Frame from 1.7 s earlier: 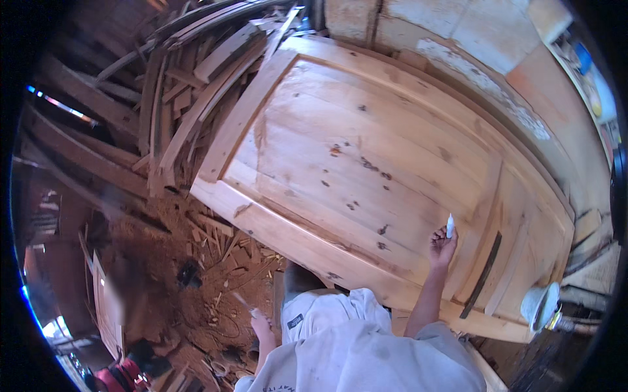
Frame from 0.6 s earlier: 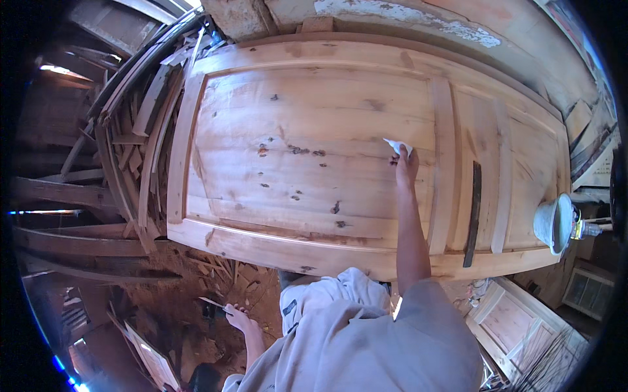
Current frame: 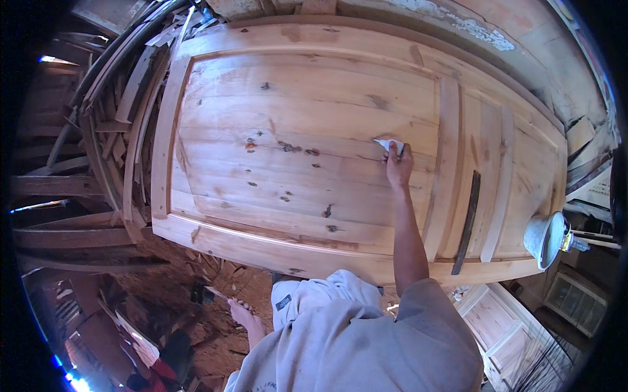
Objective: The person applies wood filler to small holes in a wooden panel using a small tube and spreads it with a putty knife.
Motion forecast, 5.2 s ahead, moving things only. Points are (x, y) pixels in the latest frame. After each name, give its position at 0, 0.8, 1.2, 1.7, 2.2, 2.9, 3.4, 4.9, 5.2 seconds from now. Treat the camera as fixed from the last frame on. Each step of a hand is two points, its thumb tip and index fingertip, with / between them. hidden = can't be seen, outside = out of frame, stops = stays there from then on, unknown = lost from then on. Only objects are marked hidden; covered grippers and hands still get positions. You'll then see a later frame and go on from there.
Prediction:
small white squeeze tube: (389, 145) (383, 146) (379, 145) (376, 143) (372, 142) (402, 125) (389, 105) (395, 108) (389, 108)
right hand: (391, 142)/(393, 149) (386, 143)/(389, 150) (381, 141)/(385, 150) (379, 140)/(383, 148) (373, 139)/(378, 146) (406, 123)/(403, 126) (392, 102)/(394, 109) (398, 105)/(398, 111) (393, 104)/(395, 112)

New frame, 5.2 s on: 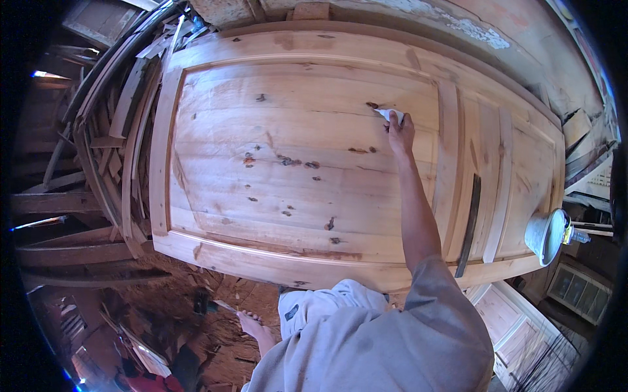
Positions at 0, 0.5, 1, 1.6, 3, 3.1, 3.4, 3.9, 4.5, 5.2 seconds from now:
small white squeeze tube: (389, 115) (391, 114) (394, 117) (393, 117) (399, 117) (398, 117) (397, 116) (399, 118) (400, 117) (440, 131)
right hand: (393, 111)/(395, 119) (393, 111)/(395, 118) (397, 113)/(398, 121) (396, 112)/(397, 121) (402, 113)/(402, 119) (401, 113)/(402, 118) (401, 112)/(401, 120) (403, 114)/(403, 120) (403, 114)/(404, 120) (447, 132)/(441, 131)

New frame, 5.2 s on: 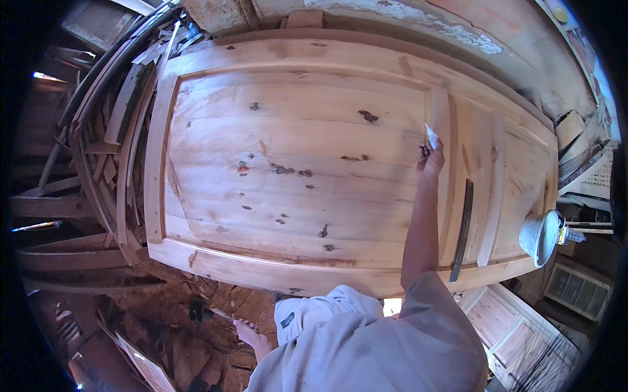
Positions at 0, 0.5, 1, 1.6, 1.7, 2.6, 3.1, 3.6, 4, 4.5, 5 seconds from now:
small white squeeze tube: (432, 137) (418, 146) (439, 170) (452, 222) (450, 225) (444, 224) (434, 219) (416, 222) (393, 224) (387, 157) (420, 195)
putty knife: (230, 318) (229, 315) (221, 313) (376, 161) (379, 159) (211, 170) (213, 290) (224, 348) (218, 325) (197, 301) (261, 97)
left hand: (233, 321)/(242, 321) (231, 318)/(240, 318) (229, 317)/(235, 316) (368, 176)/(372, 160) (371, 174)/(375, 160) (216, 167)/(209, 157) (207, 347)/(215, 347) (223, 341)/(229, 342) (218, 317)/(222, 318) (204, 301)/(210, 301) (245, 98)/(242, 90)
right hand: (439, 138)/(433, 137) (422, 145)/(421, 147) (445, 172)/(438, 169) (457, 226)/(451, 222) (455, 228)/(449, 224) (449, 227)/(444, 224) (441, 223)/(434, 220) (424, 225)/(414, 223) (402, 227)/(392, 225) (396, 160)/(389, 159) (428, 198)/(419, 198)

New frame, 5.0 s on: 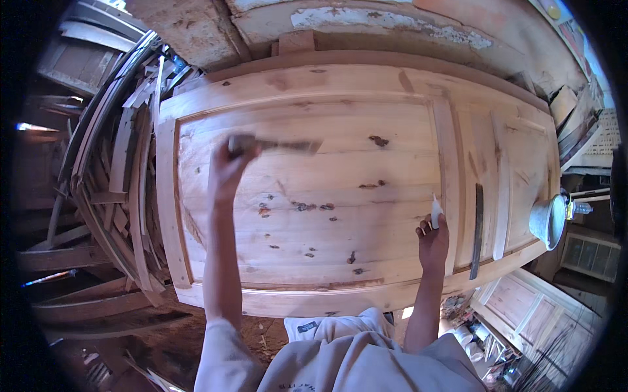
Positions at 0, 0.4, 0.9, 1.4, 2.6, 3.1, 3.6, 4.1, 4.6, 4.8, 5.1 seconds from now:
putty knife: (273, 145) (337, 51) (327, 64) (334, 73) (341, 70) (341, 71) (343, 72) (341, 74) (337, 77) (338, 73) (332, 64)
left hand: (257, 150)/(252, 140) (319, 38)/(314, 37) (330, 54)/(315, 48) (340, 68)/(327, 61) (351, 71)/(339, 65) (352, 76)/(340, 68) (353, 76)/(341, 67) (351, 80)/(338, 69) (347, 85)/(339, 78) (349, 80)/(338, 69) (342, 71)/(331, 62)

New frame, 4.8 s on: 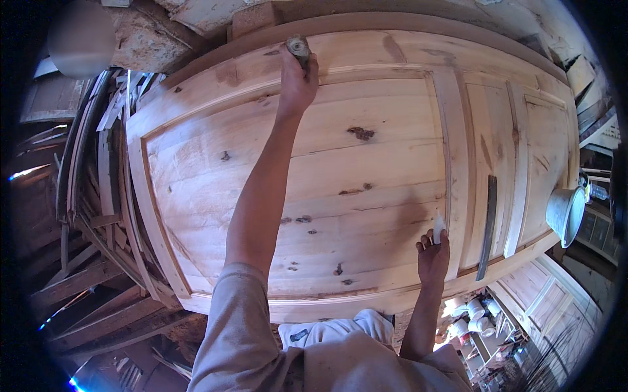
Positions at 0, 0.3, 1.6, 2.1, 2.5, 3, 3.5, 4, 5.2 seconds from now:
small white squeeze tube: (439, 227) (439, 227) (434, 222) (434, 224) (432, 223) (434, 223) (434, 223) (374, 98) (344, 82)
putty knife: (300, 51) (292, 41) (297, 56) (298, 57) (297, 56) (302, 53) (300, 55) (232, 188) (256, 316)
left hand: (315, 57)/(300, 47) (307, 47)/(290, 38) (309, 58)/(297, 50) (313, 62)/(300, 54) (313, 61)/(299, 54) (315, 58)/(302, 51) (313, 57)/(301, 50) (244, 185)/(235, 179) (264, 307)/(259, 315)
right hand: (447, 231)/(439, 229) (447, 229)/(439, 226) (442, 226)/(434, 225) (442, 228)/(434, 226) (440, 227)/(431, 225) (442, 226)/(433, 225) (441, 226)/(434, 225) (379, 97)/(375, 98) (343, 79)/(350, 80)

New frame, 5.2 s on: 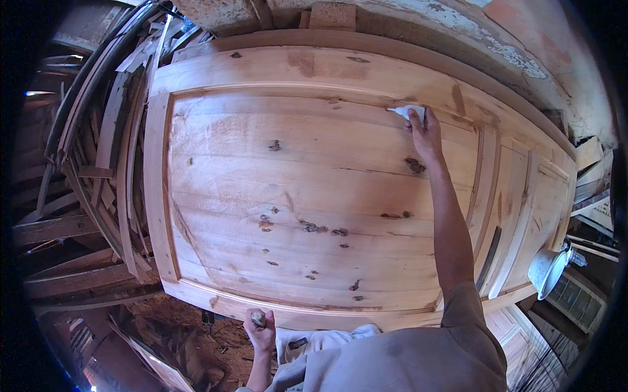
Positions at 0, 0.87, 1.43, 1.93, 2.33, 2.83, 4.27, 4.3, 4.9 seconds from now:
small white squeeze tube: (408, 112) (408, 112) (454, 159) (473, 283) (482, 297) (469, 316) (396, 141) (396, 133) (381, 107)
putty knife: (259, 319) (256, 322) (256, 330) (260, 350) (271, 377) (280, 367) (235, 344) (231, 345) (244, 342)
left hand: (270, 311)/(263, 318) (268, 313)/(261, 321) (267, 323)/(261, 330) (270, 347)/(263, 347) (280, 375)/(275, 373) (282, 374)/(281, 361) (241, 344)/(233, 336) (239, 344)/(231, 335) (252, 332)/(248, 325)
right hand: (410, 110)/(411, 111) (409, 109)/(412, 108) (461, 161)/(453, 160) (481, 283)/(474, 280) (487, 301)/(481, 296) (475, 316)/(468, 315) (397, 142)/(395, 138) (401, 137)/(399, 132) (383, 105)/(382, 107)

